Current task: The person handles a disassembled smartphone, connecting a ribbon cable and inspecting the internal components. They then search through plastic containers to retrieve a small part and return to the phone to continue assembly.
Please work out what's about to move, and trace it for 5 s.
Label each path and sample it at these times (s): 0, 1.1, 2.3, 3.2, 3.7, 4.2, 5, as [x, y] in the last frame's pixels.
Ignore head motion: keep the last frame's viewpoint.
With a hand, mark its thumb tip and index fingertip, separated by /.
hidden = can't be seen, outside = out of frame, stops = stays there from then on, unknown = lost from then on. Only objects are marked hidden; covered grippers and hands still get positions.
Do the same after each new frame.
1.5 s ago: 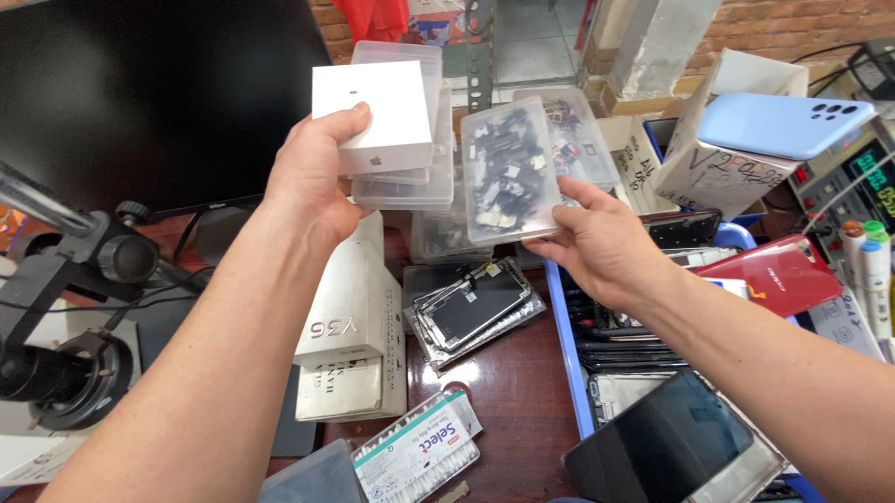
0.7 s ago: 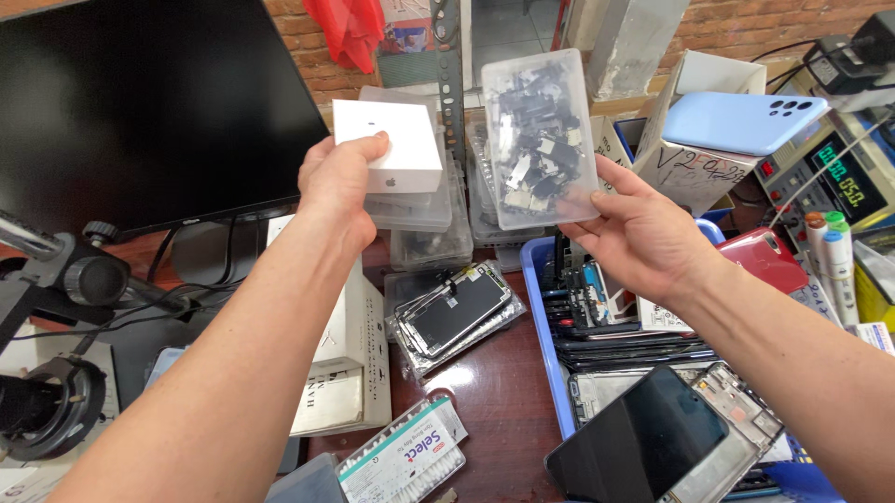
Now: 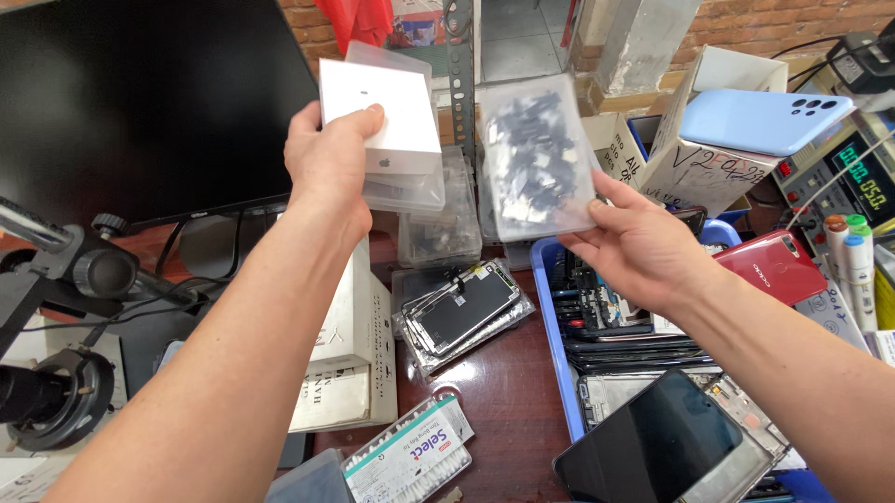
white Apple box with stacked clear cases: [385, 129] [429, 177] [426, 234] stops
clear box of colourful SIM trays: hidden [545, 142] [588, 104] [434, 137] [426, 144] stops
clear hinged case holding a phone frame with flex cables: hidden hidden [518, 148] [526, 151] [573, 134] [597, 115] [593, 121]
clear case holding a black phone midframe: hidden hidden hidden hidden [585, 194] [576, 226] [543, 233]
left hand: [376, 112]/[329, 100] [424, 168]/[392, 169] [517, 204]/[514, 207] [425, 111]/[364, 84] [542, 193]/[526, 185] [554, 138]/[561, 137] [547, 150]/[546, 139]
right hand: [589, 199]/[568, 166] [562, 163]/[561, 162] [634, 115]/[606, 118] [526, 183]/[546, 187] [597, 159]/[586, 158] [651, 163]/[619, 152] [664, 162]/[619, 158]

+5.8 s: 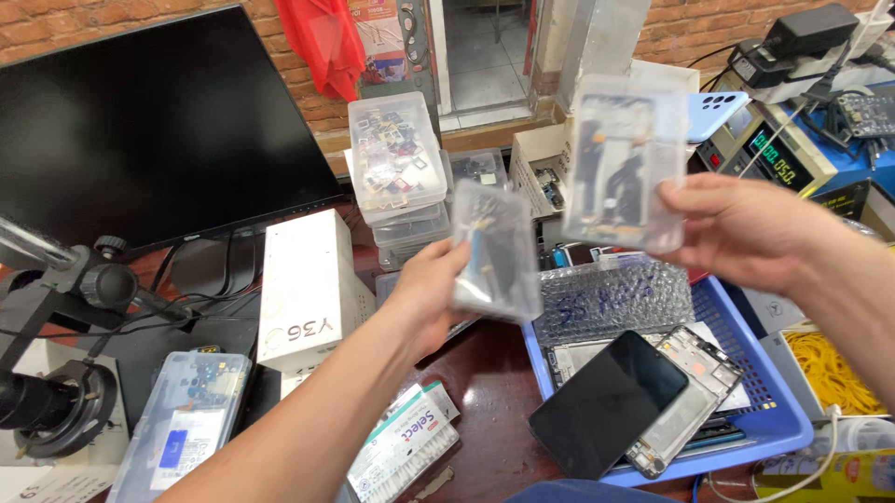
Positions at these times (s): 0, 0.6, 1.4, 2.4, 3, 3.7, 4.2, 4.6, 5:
clear hinged case holding a phone frame with flex cables: [626, 163] [593, 195] [590, 192] [315, 244] [324, 249] [326, 261] [316, 270] [318, 266] [320, 256]
clear case holding a black phone midframe: [495, 251] [428, 319] [440, 322] [281, 366] stops
left hand: [468, 243]/[480, 239] [395, 319]/[400, 309] [396, 322]/[411, 316] [273, 233]/[287, 217] [289, 233]/[290, 224] [292, 258]/[263, 230] [253, 262]/[221, 238] [231, 276]/[207, 251] [288, 305]/[241, 261]
right hand: [665, 183]/[649, 189] [632, 208]/[615, 217] [628, 205]/[609, 213] [344, 184]/[362, 195] [357, 262]/[397, 279] [364, 230]/[332, 231] [350, 265]/[345, 259] [354, 278]/[349, 275] [341, 295]/[324, 297]

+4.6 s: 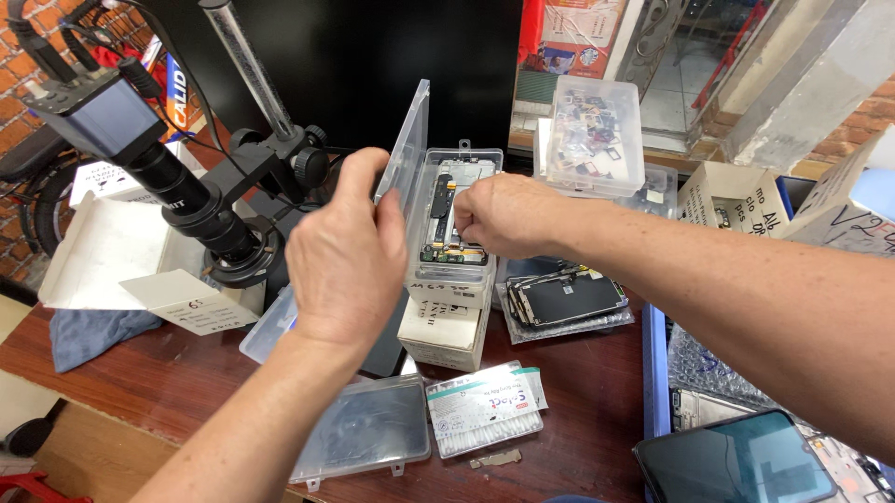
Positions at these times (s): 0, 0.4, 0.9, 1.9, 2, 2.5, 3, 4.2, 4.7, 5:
left hand: [393, 193]/[383, 164] [423, 238]/[402, 184] [435, 263]/[402, 174] [450, 263]/[392, 184] [450, 263]/[393, 183] [451, 262]/[395, 185] [453, 263]/[396, 187] [448, 272]/[399, 193] [453, 269]/[406, 198] [429, 234]/[416, 184]
right hand: [473, 238]/[468, 234] [457, 249]/[441, 245] [458, 254]/[441, 245] [450, 252]/[443, 247] [452, 254]/[445, 247] [455, 256]/[448, 248] [452, 245]/[442, 242] [452, 248]/[448, 246] [463, 189]/[451, 185] [472, 203]/[459, 197]

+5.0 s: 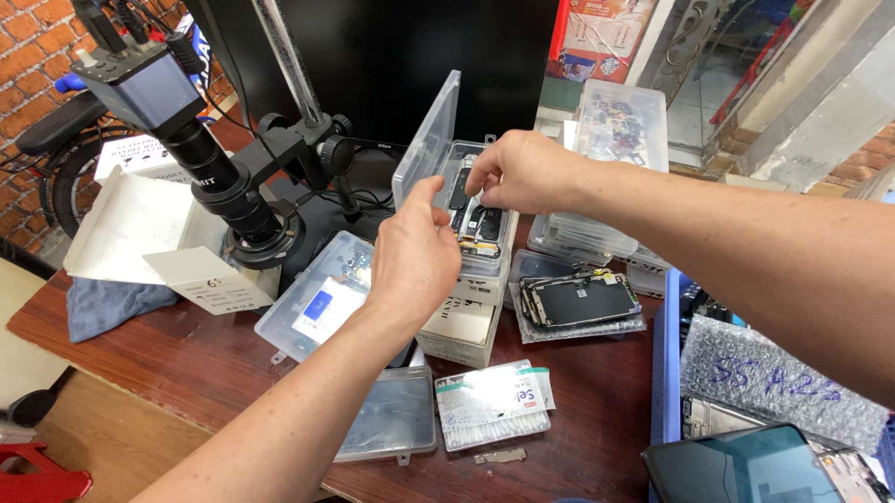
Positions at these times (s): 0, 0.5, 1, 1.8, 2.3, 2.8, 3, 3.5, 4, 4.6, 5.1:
left hand: [444, 230]/[434, 179] [449, 243]/[427, 188] [452, 246]/[432, 190] [455, 242]/[444, 196] [465, 248]/[447, 191] [430, 246]/[424, 177] [441, 238]/[433, 167] [461, 227]/[448, 193] [449, 233]/[438, 191] [425, 238]/[413, 205] [433, 229]/[415, 189]
right hand: [488, 201]/[475, 195] [473, 197]/[493, 191] [482, 189]/[502, 192] [476, 193]/[478, 163] [478, 191]/[481, 160] [478, 193]/[480, 161] [478, 194]/[480, 161] [476, 196]/[475, 164] [477, 198]/[471, 162] [481, 192]/[479, 154] [472, 204]/[473, 149]

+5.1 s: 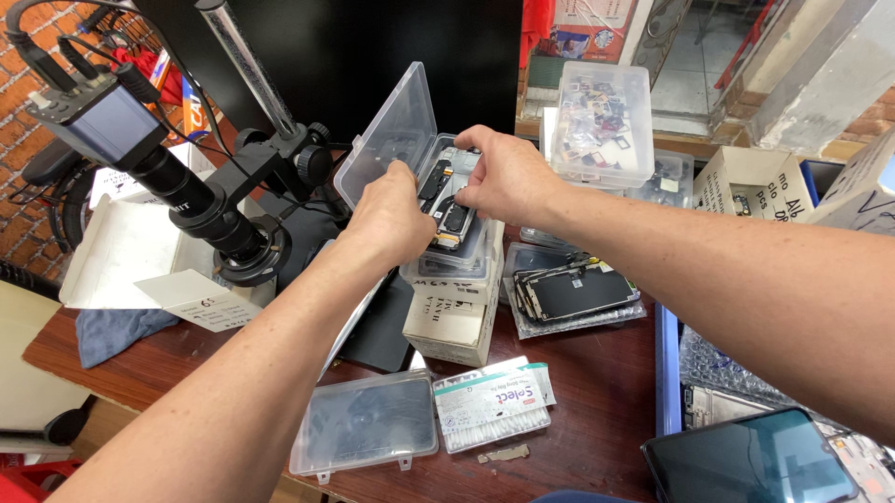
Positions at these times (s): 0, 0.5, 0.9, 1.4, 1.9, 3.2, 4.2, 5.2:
clear hinged case holding a phone frame with flex cables: [449, 203] [458, 205] [461, 201] [455, 210] [455, 200] [473, 199] hidden hidden
thin antenna cable: hidden hidden hidden [473, 136] [474, 150] outside outside outside
left hand: [426, 229]/[406, 190] [403, 242]/[403, 193] [413, 229]/[401, 167] [454, 214]/[442, 178] [471, 213]/[469, 211] outside outside outside
right hand: [463, 201]/[460, 144] [456, 209]/[438, 196] [431, 214]/[423, 206] [488, 123]/[485, 127] [490, 133]/[488, 137] outside unknown

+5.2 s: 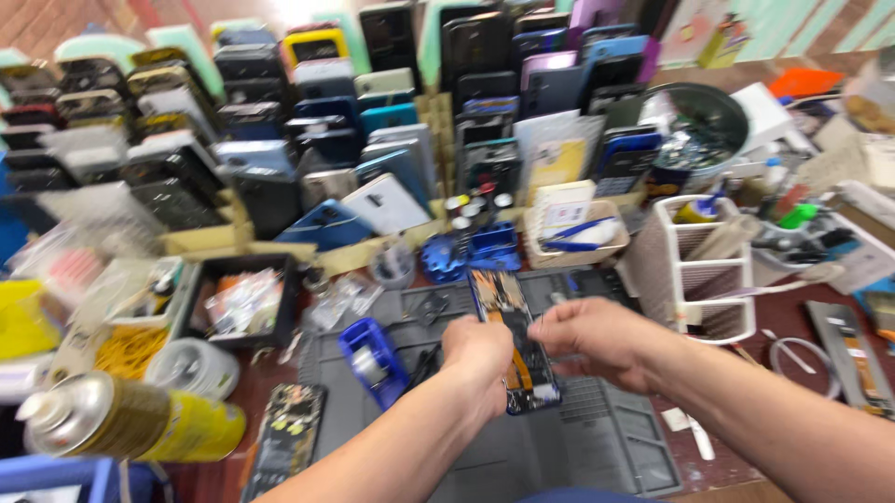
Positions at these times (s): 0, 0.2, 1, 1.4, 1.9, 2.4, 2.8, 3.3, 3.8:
thin antenna cable: [534, 330] [599, 265] outside outside outside outside outside outside outside
opened blue smartphone with orange ribbon cable: [513, 340] [587, 284] outside outside outside outside outside outside outside
left hand: [502, 333]/[512, 320] [563, 277]/[566, 265] outside outside outside outside outside outside outside
right hand: [531, 331]/[538, 338] [605, 266]/[606, 275] outside outside outside outside outside outside outside

